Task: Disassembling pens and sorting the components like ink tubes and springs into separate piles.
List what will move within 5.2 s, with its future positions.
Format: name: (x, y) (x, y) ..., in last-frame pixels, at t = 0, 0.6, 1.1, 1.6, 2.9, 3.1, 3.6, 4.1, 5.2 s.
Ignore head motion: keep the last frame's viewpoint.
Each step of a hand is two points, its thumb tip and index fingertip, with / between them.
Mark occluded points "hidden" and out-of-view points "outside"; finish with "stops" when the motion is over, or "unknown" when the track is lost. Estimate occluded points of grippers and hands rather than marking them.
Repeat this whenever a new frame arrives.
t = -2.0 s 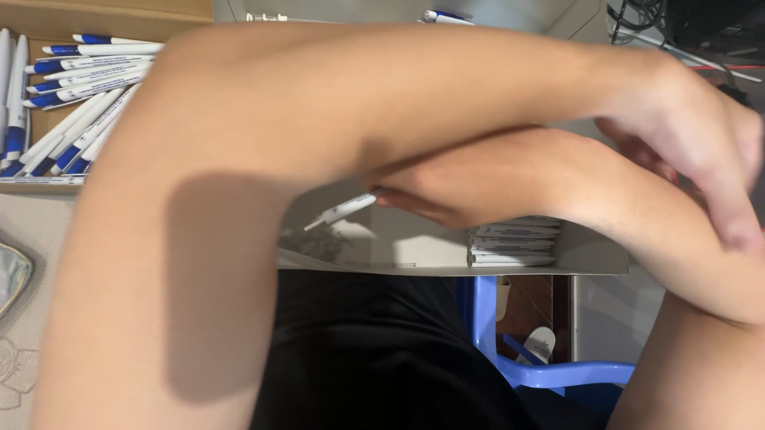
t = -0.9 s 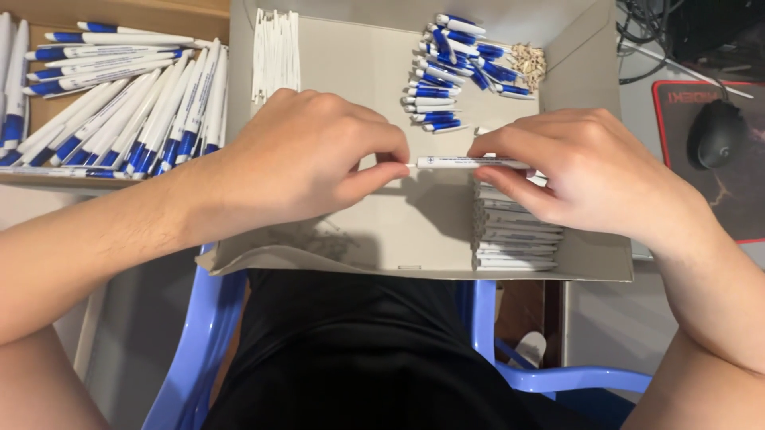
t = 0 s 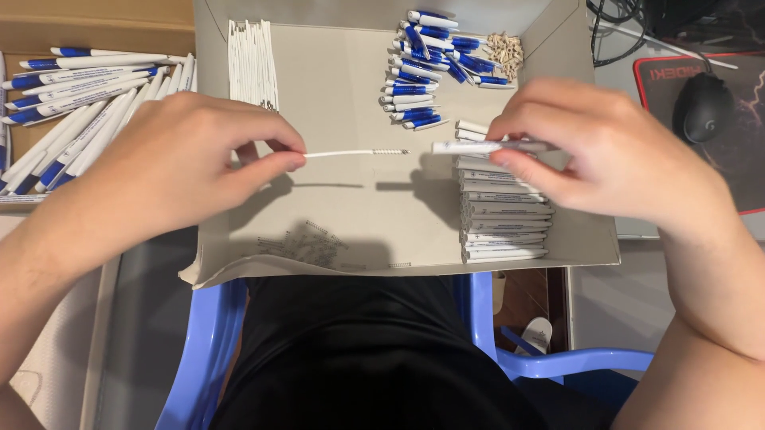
white pen barrel: (490, 147) (500, 175) (497, 177) (497, 177) hidden hidden hidden hidden hidden
thin white ink tube: (341, 153) (329, 136) (324, 126) (324, 118) (279, 81) (272, 74) hidden hidden hidden
small metal spring: (387, 152) (372, 133) (368, 123) (372, 119) hidden hidden hidden (351, 226) (351, 226)
left hand: (294, 160)/(295, 168) (274, 142)/(273, 147) (267, 133)/(264, 134) (259, 120)/(257, 125) unknown
right hand: (498, 156)/(497, 143) (511, 186)/(509, 173) (516, 185)/(521, 182) (510, 186)/(508, 171) (377, 203)/(376, 205) (348, 214)/(340, 211) (333, 236)/(329, 228) (361, 213)/(364, 215) (476, 159)/(470, 159)

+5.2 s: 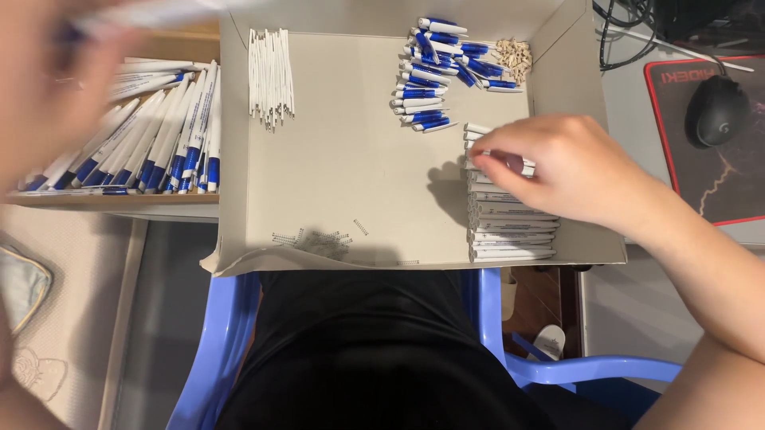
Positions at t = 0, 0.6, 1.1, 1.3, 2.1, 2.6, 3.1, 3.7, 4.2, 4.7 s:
white pen barrel: (179, 12) (460, 157) (450, 175) (450, 173) (452, 169) (446, 168) (444, 173) (447, 172) (452, 170) (447, 176)
blue and white pen cap: (74, 32) (391, 161) (381, 177) (383, 173) (382, 167) (384, 172) (391, 180) (382, 174) stops
left hand: (109, 26)/(99, 7) (408, 172)/(403, 150) (371, 183)/(380, 172) (368, 177)/(379, 173) (371, 171)/(375, 167) (378, 177)/(381, 169) (381, 180)/(351, 206) (379, 182)/(389, 177) (378, 181)/(382, 181) (378, 182)/(374, 190)
right hand: (480, 163)/(474, 163) (468, 164)/(459, 152) (469, 187)/(458, 171) (470, 183)/(456, 171) (466, 185)/(457, 177) (474, 170)/(468, 182) (475, 174)/(467, 180) (472, 173)/(461, 177) (471, 178)/(467, 175) (472, 177)/(472, 186)

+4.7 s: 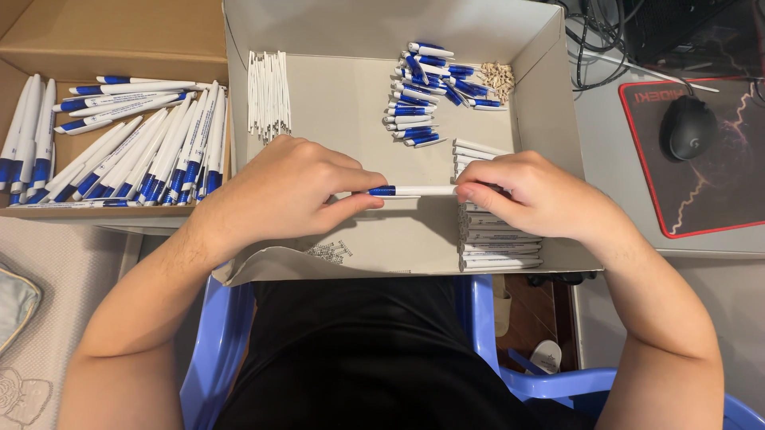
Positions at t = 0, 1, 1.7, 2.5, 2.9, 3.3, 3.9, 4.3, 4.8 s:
right hand: (463, 191)/(464, 200) (463, 195)/(458, 193) (465, 193)/(462, 201) (459, 206)/(460, 198) (461, 199)/(457, 207) (461, 198)/(456, 203) (461, 197)/(454, 205) (458, 206)/(457, 199) (459, 207)/(458, 199)

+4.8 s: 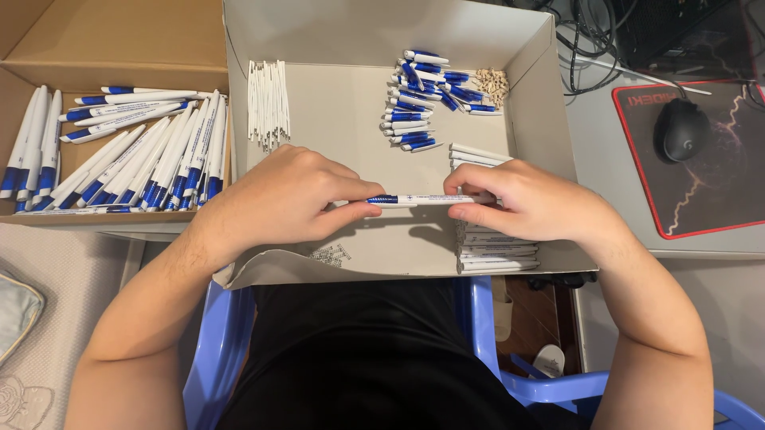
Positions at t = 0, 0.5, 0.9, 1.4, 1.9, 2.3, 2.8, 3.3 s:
left hand: (373, 207)/(369, 213) (373, 206)/(369, 214) (373, 206)/(367, 215) (374, 207)/(361, 215) (374, 207)/(361, 217) (373, 206)/(362, 216) (375, 208)/(367, 215) (375, 200)/(382, 190)

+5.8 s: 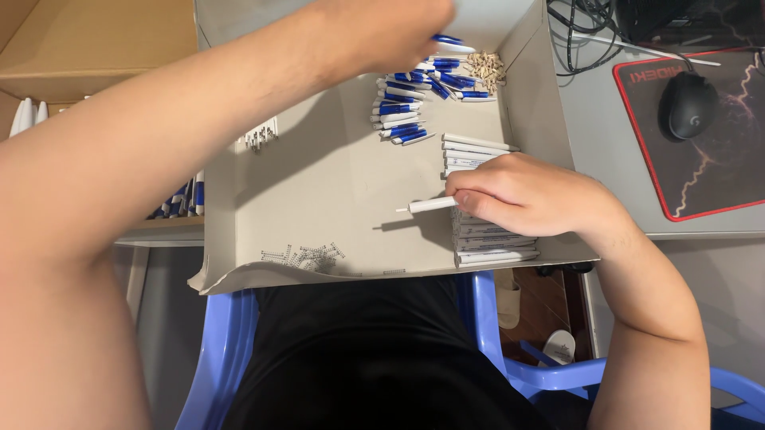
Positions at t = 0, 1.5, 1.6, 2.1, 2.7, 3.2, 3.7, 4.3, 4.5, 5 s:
white pen barrel: (443, 203) (445, 193) (444, 191) (449, 189) (451, 182) (465, 136) (483, 188) (483, 193) (483, 193) hidden
thin white ink tube: (402, 210) (393, 192) (393, 192) (385, 186) (355, 167) (350, 142) (355, 145) (356, 147) (364, 161) (368, 195)
small metal spring: hidden hidden hidden hidden (396, 171) (396, 133) (401, 133) (401, 137) (406, 156) (409, 200)
right hand: (461, 193)/(480, 211) (454, 196)/(457, 201) (453, 198)/(455, 197) (456, 196)/(455, 193) (455, 190)/(457, 183) (470, 156)/(467, 156) (497, 197)/(491, 185) (495, 206)/(493, 190) (478, 195)/(472, 170) (439, 209)/(428, 200)

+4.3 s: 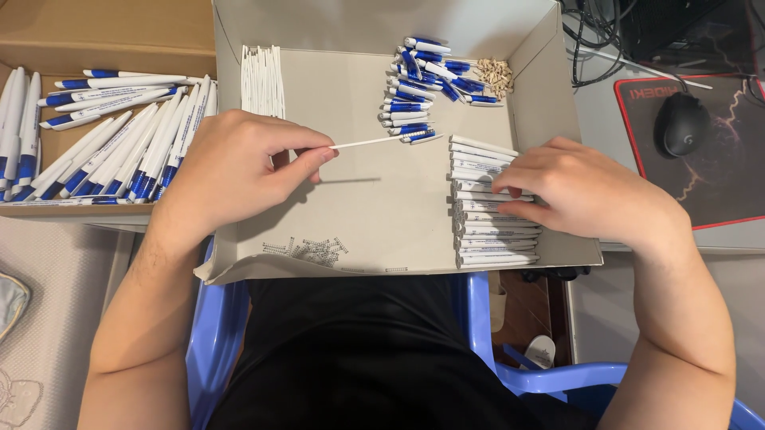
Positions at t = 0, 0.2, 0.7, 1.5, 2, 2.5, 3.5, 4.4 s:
thin white ink tube: (371, 142) (377, 157) (378, 191) (386, 207) (393, 207) (366, 177) (291, 101) (285, 125)
small metal spring: (416, 135) (420, 155) (419, 199) (425, 222) (433, 220) (439, 224) hidden hidden
left hand: (323, 148)/(326, 171) (330, 159)/(333, 178) (336, 181)/(342, 191) (345, 194)/(347, 198) (355, 192)/(324, 206) (319, 155)/(346, 150) (274, 51)/(299, 65) (293, 104)/(270, 85)
right hand: (501, 210)/(499, 194) (487, 197)/(482, 173) (450, 209)/(438, 200) (447, 228)/(431, 218) (449, 229)/(445, 226) (452, 229)/(454, 232) (454, 233)/(464, 239) (454, 237)/(461, 240)

